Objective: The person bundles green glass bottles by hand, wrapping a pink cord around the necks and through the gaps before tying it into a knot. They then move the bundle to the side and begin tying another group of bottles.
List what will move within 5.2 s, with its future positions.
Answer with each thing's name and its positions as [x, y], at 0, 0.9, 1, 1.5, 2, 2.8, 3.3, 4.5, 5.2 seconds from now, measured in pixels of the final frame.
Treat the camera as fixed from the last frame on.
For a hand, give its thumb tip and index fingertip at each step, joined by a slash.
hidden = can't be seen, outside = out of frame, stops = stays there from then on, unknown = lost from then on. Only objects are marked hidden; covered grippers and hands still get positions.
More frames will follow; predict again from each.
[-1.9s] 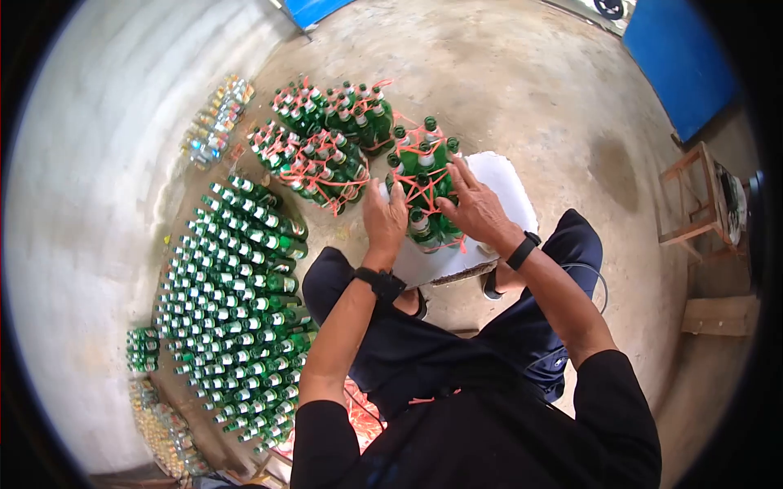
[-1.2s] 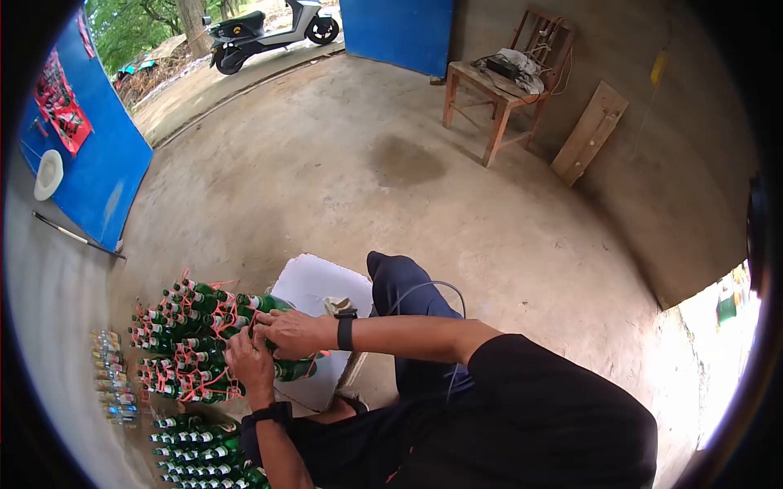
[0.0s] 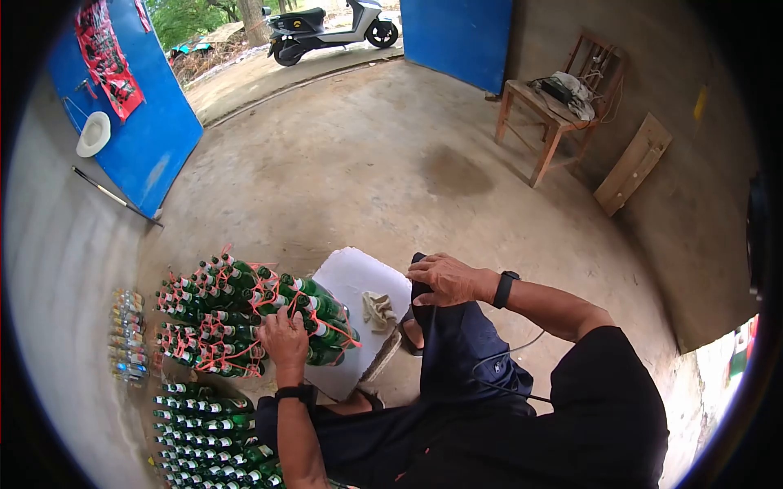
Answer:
bundle of green glass bottles tied with pink cord: [306, 320] [292, 330] stops
left hand: [297, 315]/[286, 309] [296, 417]/[285, 417] [291, 417]/[282, 420] [285, 430]/[275, 421] [282, 431]/[272, 426] [280, 428]/[270, 423] stops
right hand: [418, 303]/[409, 278] [405, 279]/[401, 278] [406, 276]/[402, 276] [390, 288]/[394, 283] [384, 295]/[392, 288] [392, 289]/[395, 283] [390, 290]/[395, 283] [391, 293]/[396, 283] [397, 288]/[398, 287]

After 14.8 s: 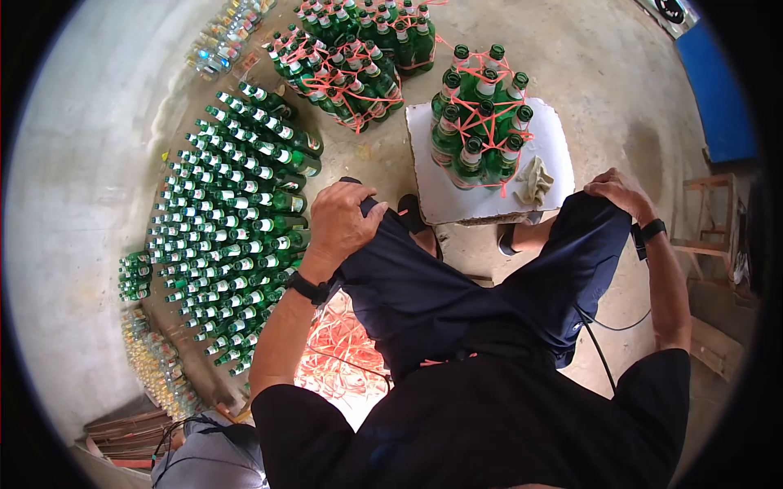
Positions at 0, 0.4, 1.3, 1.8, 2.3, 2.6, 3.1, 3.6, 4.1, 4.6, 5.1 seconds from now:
right hand: [592, 195]/[586, 192] [591, 192]/[598, 194] [590, 190]/[598, 193] [592, 194]/[595, 197] [595, 198]/[594, 197] [598, 199]/[591, 193] [597, 199]/[592, 191] stops

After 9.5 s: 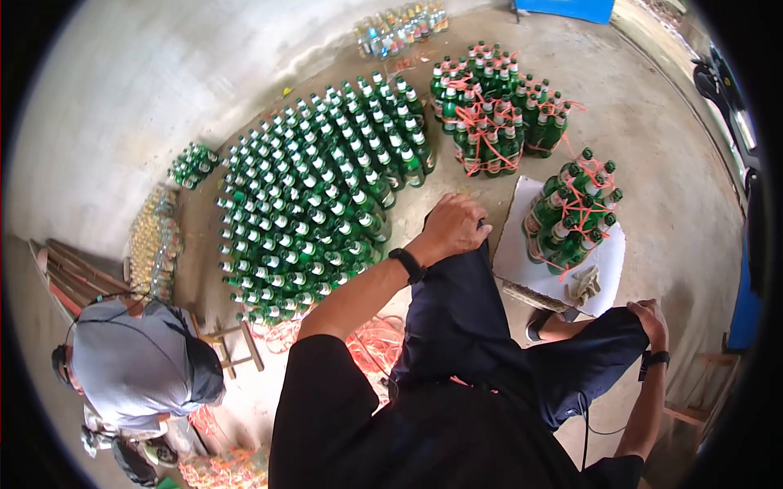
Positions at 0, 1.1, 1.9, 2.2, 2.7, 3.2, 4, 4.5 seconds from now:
left hand: [486, 230]/[480, 220] [484, 230]/[478, 221] [488, 228]/[482, 218] [491, 227]/[484, 218] [491, 227]/[487, 218] [491, 226]/[488, 216] [532, 246]/[534, 232] [599, 207]/[600, 206]

